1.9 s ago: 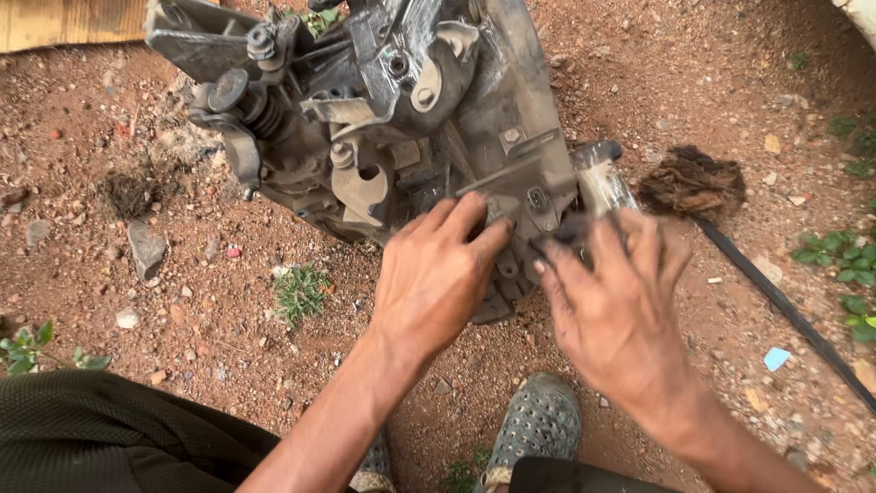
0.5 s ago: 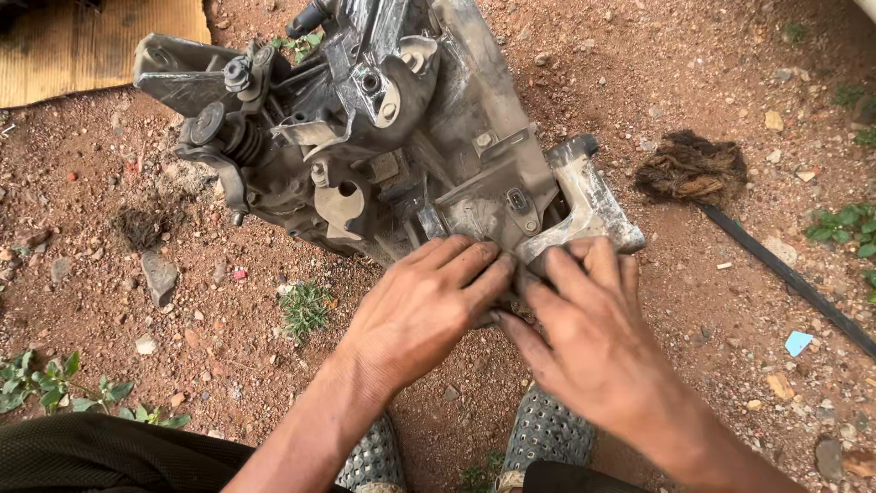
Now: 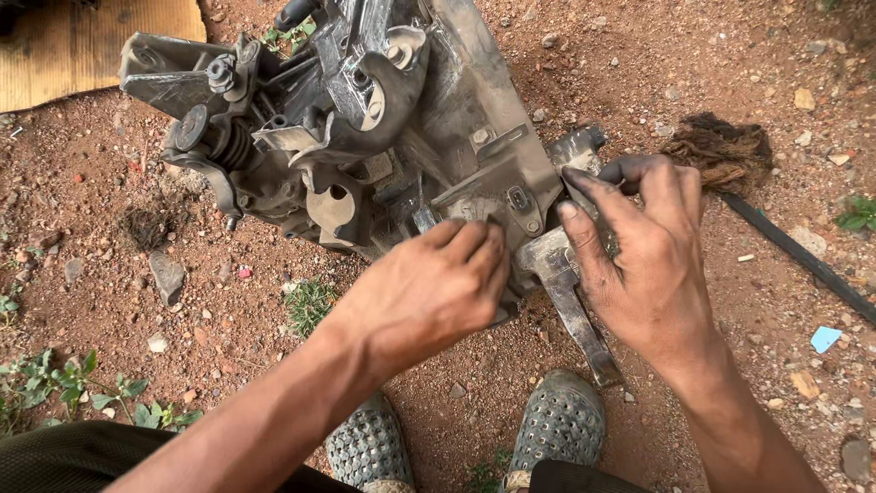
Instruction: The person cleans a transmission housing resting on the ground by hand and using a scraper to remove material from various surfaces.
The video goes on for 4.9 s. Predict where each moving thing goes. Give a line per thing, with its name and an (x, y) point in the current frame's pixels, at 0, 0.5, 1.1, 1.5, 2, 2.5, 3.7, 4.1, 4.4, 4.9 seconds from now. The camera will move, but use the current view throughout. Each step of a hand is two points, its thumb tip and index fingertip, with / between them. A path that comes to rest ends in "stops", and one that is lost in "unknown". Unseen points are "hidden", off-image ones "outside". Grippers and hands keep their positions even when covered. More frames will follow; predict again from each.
left hand: (457, 266)/(502, 229) (459, 282)/(493, 250) (464, 243)/(485, 240) (478, 232)/(495, 228) (458, 198)/(478, 190) (476, 201)/(492, 194) (499, 221)/(515, 210) (503, 192)/(500, 184) (469, 210)/(474, 218) (439, 206)/(452, 215)
right hand: (566, 221)/(578, 185) (569, 207)/(578, 181) (560, 211)/(571, 185) (555, 209)/(568, 186) (506, 227)/(524, 209) (538, 227)/(557, 206) (516, 268)/(531, 272) (568, 216)/(574, 199) (568, 224)/(567, 201) (556, 221)/(548, 197)

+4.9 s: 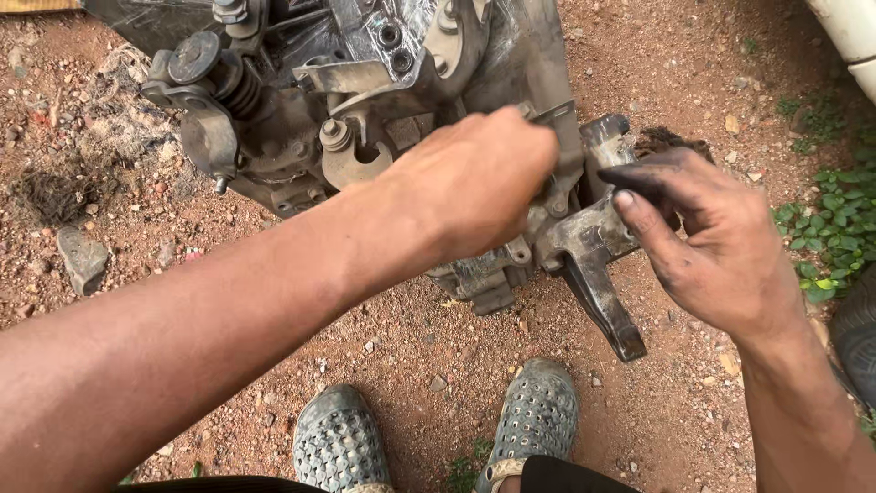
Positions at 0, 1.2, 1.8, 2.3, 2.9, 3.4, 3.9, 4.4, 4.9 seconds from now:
flat dark metal scraper blade: (637, 181) (569, 67) (538, 71) (580, 63) (606, 105) (575, 106) (558, 119) (540, 44) (582, 27)
left hand: (500, 180)/(508, 192) (476, 44)/outside (477, 34)/outside (468, 39)/outside (469, 33)/(434, 9) (470, 24)/(437, 11) (472, 29)/(433, 9) (454, 26)/(431, 17) (448, 40)/(431, 41)
right hand: (617, 201)/(606, 177) (578, 82)/(579, 68) (554, 73)/(563, 50) (568, 86)/(574, 85) (615, 122)/(618, 127) (595, 134)/(603, 117) (592, 146)/(594, 127) (547, 68)/(562, 76) (566, 38)/(571, 57)

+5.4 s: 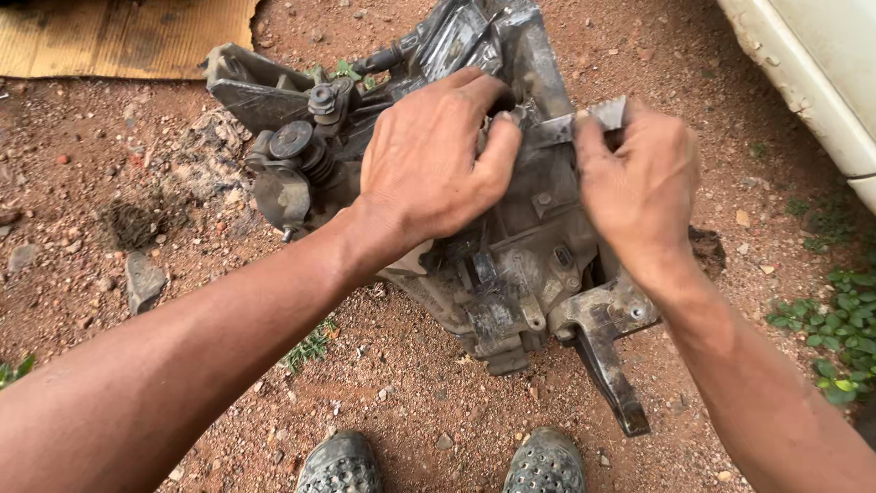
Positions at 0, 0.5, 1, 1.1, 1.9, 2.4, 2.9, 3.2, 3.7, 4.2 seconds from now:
flat dark metal scraper blade: (572, 126) (559, 180) (543, 189) (555, 172) (581, 162) (561, 130) (562, 131) (565, 152) (573, 185) (591, 131)
left hand: (500, 122)/(488, 110) (508, 124)/(491, 125) (501, 127)/(489, 127) (502, 130)/(497, 123) (504, 133)/(484, 139) (506, 135)/(482, 142) (504, 131)/(481, 143) (505, 127)/(487, 131) stops
right hand: (570, 124)/(565, 149) (536, 181)/(527, 202) (535, 187)/(523, 194) (544, 186)/(529, 207) (576, 175)/(569, 161) (564, 152)/(574, 138) (586, 159)/(592, 163) (584, 174)/(594, 186) (595, 205)/(609, 197) (621, 159)/(641, 137)

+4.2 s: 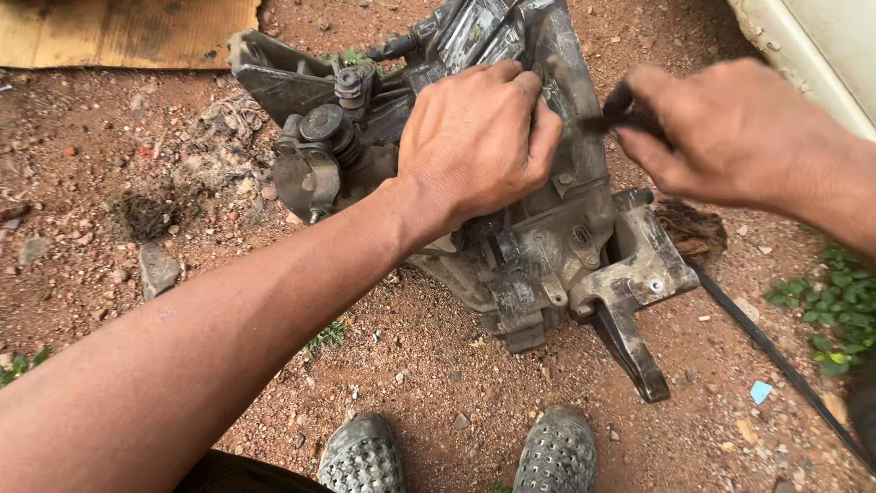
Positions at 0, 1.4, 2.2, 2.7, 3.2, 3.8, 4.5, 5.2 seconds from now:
flat dark metal scraper blade: (609, 118) hidden (655, 223) (649, 214) (644, 204) (623, 200) (634, 206) (659, 151)
left hand: (542, 111)/(513, 116) (551, 98)/(528, 122) (533, 107)/(502, 123) (530, 103)/(502, 120) (525, 108)/(505, 121) (540, 95)/(519, 99) (547, 94)/(523, 93) (534, 100)/(512, 100)
right hand: (640, 143)/(658, 122) (602, 194)/(635, 171) (714, 266)/(687, 230) (704, 267)/(671, 234) (692, 251)/(669, 223) (708, 241)/(666, 205) (696, 232)/(637, 204) (658, 166)/(675, 176)

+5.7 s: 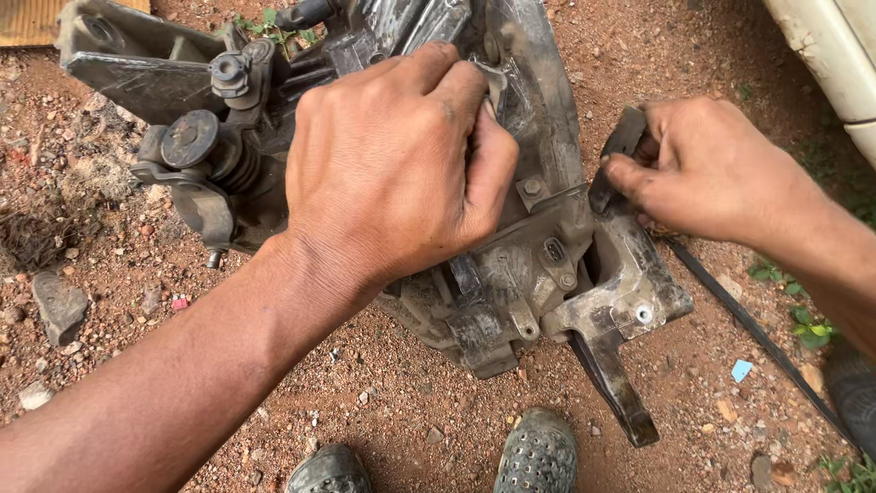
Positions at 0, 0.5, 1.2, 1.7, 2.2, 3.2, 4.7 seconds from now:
flat dark metal scraper blade: (619, 153) (606, 146) (635, 178) (642, 162) (638, 161) (647, 212) (590, 213)
left hand: (479, 120)/(451, 116) (480, 121)/(454, 115) (484, 116)/(459, 113) (492, 112)/(456, 115) (490, 113)/(456, 117) (488, 106)/(454, 111) (506, 119)/(477, 98)
right hand: (628, 163)/(662, 180) (597, 172)/(631, 197) (646, 195)/(656, 207) (645, 192)/(652, 180) (646, 192)/(662, 188) (638, 221)/(643, 209) (587, 213)/(606, 214)

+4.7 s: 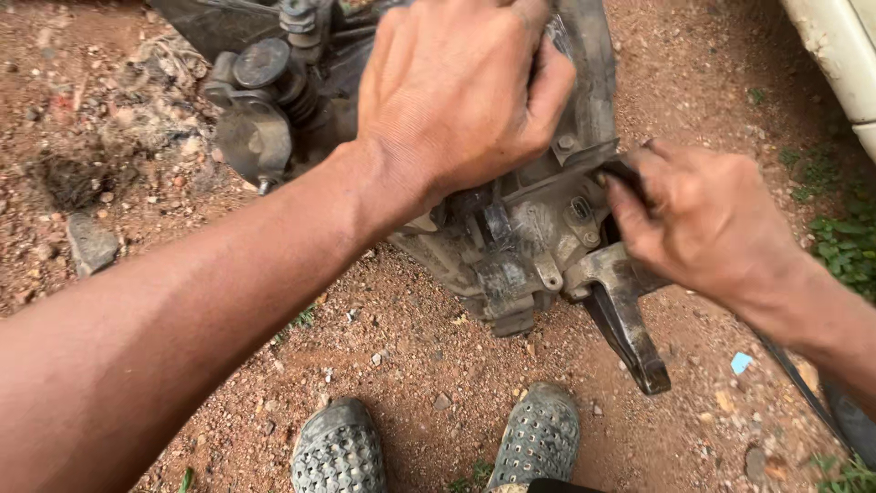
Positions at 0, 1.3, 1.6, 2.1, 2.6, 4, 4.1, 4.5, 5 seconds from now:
flat dark metal scraper blade: (619, 171) hidden hidden hidden hidden hidden hidden hidden (629, 219)
left hand: (553, 53)/(526, 34) (550, 76)/(516, 79) (543, 79)/(512, 79) (543, 82)/(524, 59) (544, 76)/(518, 67) (539, 73)/(516, 66) (540, 71)/(517, 64) (543, 69)/(524, 46) (548, 68)/(527, 53)
right hand: (616, 169)/(633, 173) (548, 228)/(551, 227) (539, 224)/(547, 233) (549, 240)/(562, 241) (565, 216)/(570, 222) (554, 209)/(562, 213) (545, 216)/(553, 215) (552, 204)/(556, 217) (605, 241)/(592, 212)

